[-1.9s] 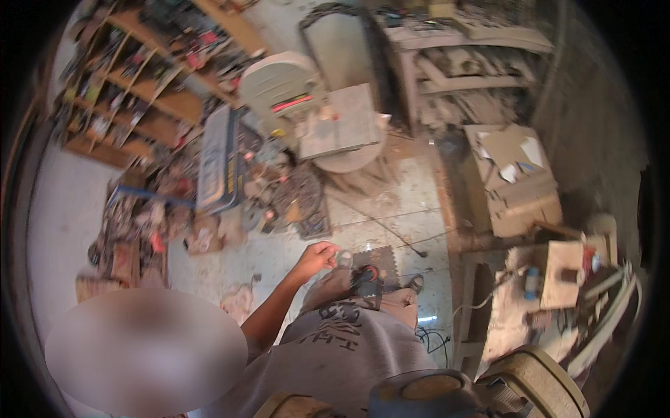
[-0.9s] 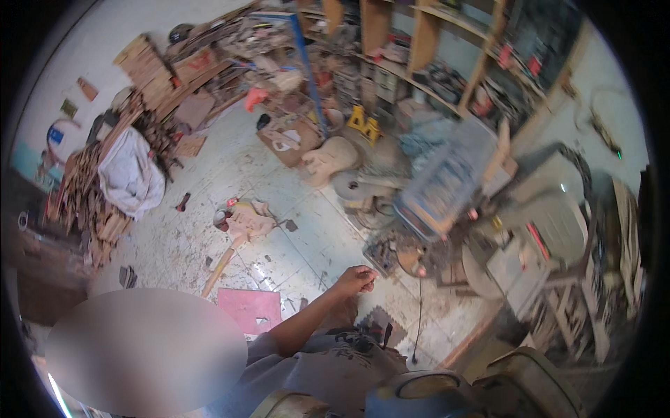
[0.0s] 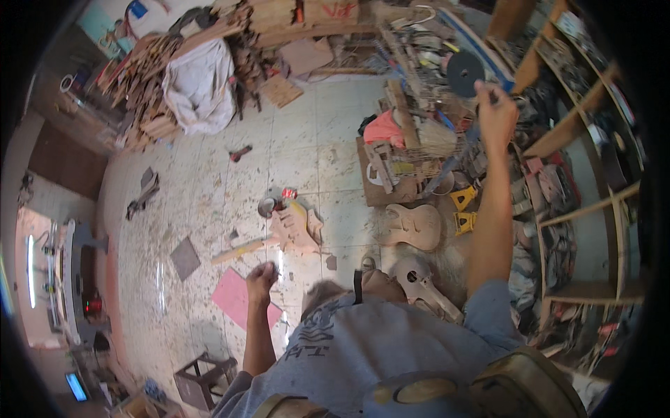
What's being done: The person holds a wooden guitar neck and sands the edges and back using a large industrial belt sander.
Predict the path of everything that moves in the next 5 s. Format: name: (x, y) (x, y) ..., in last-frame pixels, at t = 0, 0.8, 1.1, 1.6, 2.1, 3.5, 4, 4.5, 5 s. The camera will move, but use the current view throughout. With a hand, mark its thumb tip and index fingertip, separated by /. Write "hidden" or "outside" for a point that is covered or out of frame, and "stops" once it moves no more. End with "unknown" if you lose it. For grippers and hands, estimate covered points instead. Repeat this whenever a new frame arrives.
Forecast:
dark round sanding disc: (465, 74) (436, 69) stops
small roll of black tape: (271, 271) (287, 90) (336, 46) (361, 23) (405, 18) (517, 39) (518, 42) (514, 40) (427, 26)
left hand: (269, 264)/(272, 265) (285, 88)/(287, 90) (334, 43)/(335, 44) (362, 22)/(363, 23) (401, 11)/(402, 15) (438, 21)/(437, 25) (437, 23)/(435, 26) (434, 22)/(432, 26) (438, 35)/(437, 38)
right hand: (481, 85)/(484, 89) (469, 52)/(475, 66) (348, 40)/(351, 45) (363, 16)/(368, 21) (412, 15)/(413, 17) (526, 37)/(528, 39) (527, 38)/(529, 43) (523, 36)/(525, 42) (432, 28)/(435, 30)

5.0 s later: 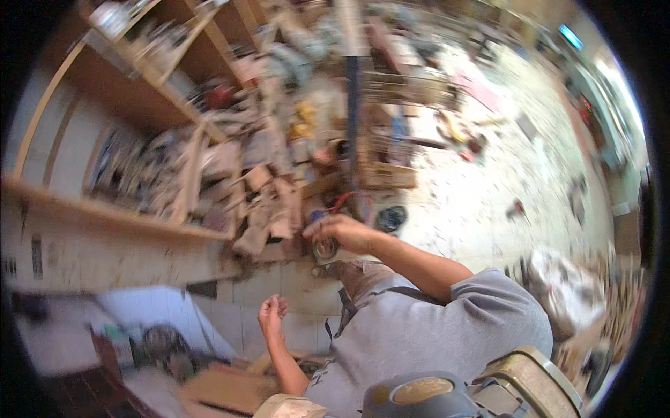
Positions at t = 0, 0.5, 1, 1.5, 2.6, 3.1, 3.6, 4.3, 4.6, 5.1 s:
small roll of black tape: (325, 248) (507, 230) (576, 228) (584, 193) (592, 177) (608, 183) (620, 188) (631, 193) (634, 197) (633, 199)
left hand: (275, 298)/(278, 297) (428, 238)/(424, 242) (465, 196)/(461, 198) (551, 138)/(547, 137) (566, 119)/(564, 117) (592, 131)/(589, 130) (593, 146)/(590, 144) (633, 191)/(630, 194) (635, 195)/(633, 198) (635, 199)/(632, 199)
right hand: (318, 233)/(308, 234) (511, 237)/(506, 223) (577, 232)/(577, 226) (588, 199)/(585, 194) (591, 173)/(591, 178) (597, 175)/(596, 179) (619, 183)/(618, 187) (630, 192)/(632, 193) (637, 199)/(637, 200) unknown

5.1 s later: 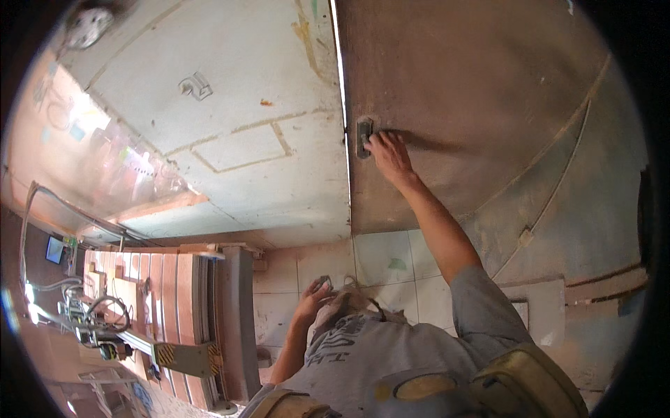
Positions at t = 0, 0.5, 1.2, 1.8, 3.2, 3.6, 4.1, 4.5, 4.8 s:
small roll of black tape: (323, 284) (374, 205) (343, 246) (374, 239) (388, 128) (324, 106) (266, 87) (219, 95) (200, 113)
wooden door with lever handle: (461, 110) (432, 100) (450, 107) (560, 241) (288, 55) stops
left hand: (326, 284)/(324, 280) (379, 212)/(376, 213) (350, 249)/(348, 248) (379, 241)/(378, 242) (393, 133)/(388, 140) (323, 107)/(325, 117) (268, 89)/(271, 97) (223, 98)/(223, 104) (203, 115)/(202, 121)
right hand: (375, 147)/(378, 140) (372, 156)/(375, 151) (363, 165)/(371, 176) (458, 325)/(466, 315) (487, 206)/(485, 208) (458, 161)/(460, 164) (388, 98)/(391, 102) (338, 75)/(336, 76) (275, 63)/(276, 65)

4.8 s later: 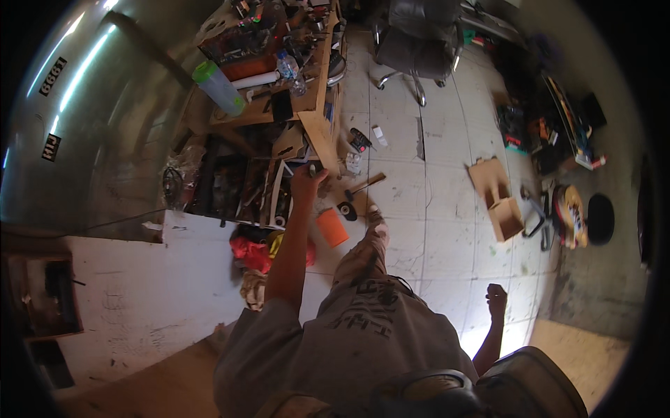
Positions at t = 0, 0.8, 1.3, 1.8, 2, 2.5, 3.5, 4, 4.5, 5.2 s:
small roll of black tape: (314, 170) (304, 105) (305, 104) (305, 104) (305, 104) (305, 104) (305, 104) (305, 104) (305, 104) hidden
left hand: (327, 172)/(320, 170) (312, 112)/(295, 110) (366, 204)/(353, 210) (384, 273)/(396, 279) (360, 284)/(370, 287) (406, 311)/(416, 310) (417, 297)/(424, 301) (396, 293)/(401, 295) (368, 273)/(369, 278) (397, 224)/(397, 229)
right hand: (488, 289)/(487, 288) (486, 178)/(487, 179) (449, 105)/(449, 106) (425, 130)/(425, 131) (430, 148)/(430, 148) (409, 157)/(412, 157) (420, 155)/(425, 156) (415, 149)/(412, 147) (447, 146)/(446, 145) (463, 121)/(462, 121)

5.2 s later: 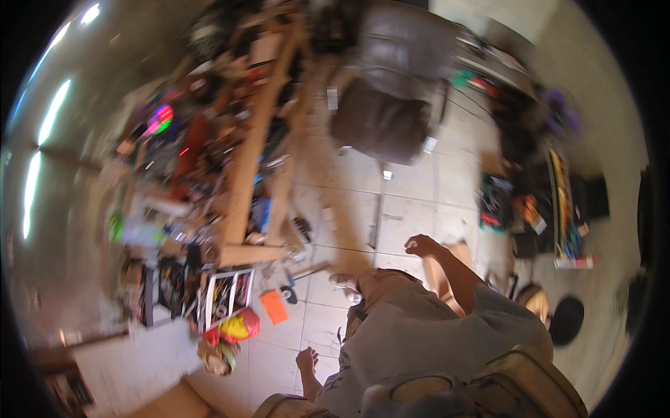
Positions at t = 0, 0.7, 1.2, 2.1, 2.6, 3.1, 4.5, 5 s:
black eyeglasses with red arms: hidden hidden hidden (535, 338) (535, 338) (541, 337) (508, 414) outside
left hand: (309, 347)/(311, 348) (328, 212)/(327, 210) (346, 164)/(345, 166) (362, 230)/(359, 226) (350, 312)/(355, 307) (367, 375)/(362, 373) (456, 410)/(446, 401) outside
right hand: (406, 252)/(407, 247) (447, 253)/(448, 250) (426, 276)/(428, 277) (500, 339)/(502, 341) (519, 337)/(520, 333) (528, 340)/(528, 338) (507, 394)/(508, 393) outside

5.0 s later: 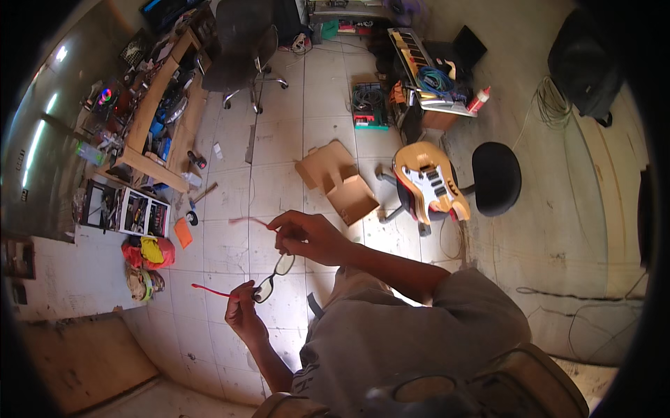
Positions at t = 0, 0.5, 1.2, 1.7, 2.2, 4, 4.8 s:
black eyeglasses with red arms: (273, 277) (218, 368) (74, 382) (70, 390) hidden hidden hidden
left hand: (243, 293)/(251, 290) (205, 370)/(205, 366) (91, 409)/(87, 400) (72, 397)/(67, 383) unknown
right hand: (285, 245)/(275, 235) (223, 342)/(222, 336) (80, 373)/(68, 364) (84, 414)/(76, 405) unknown

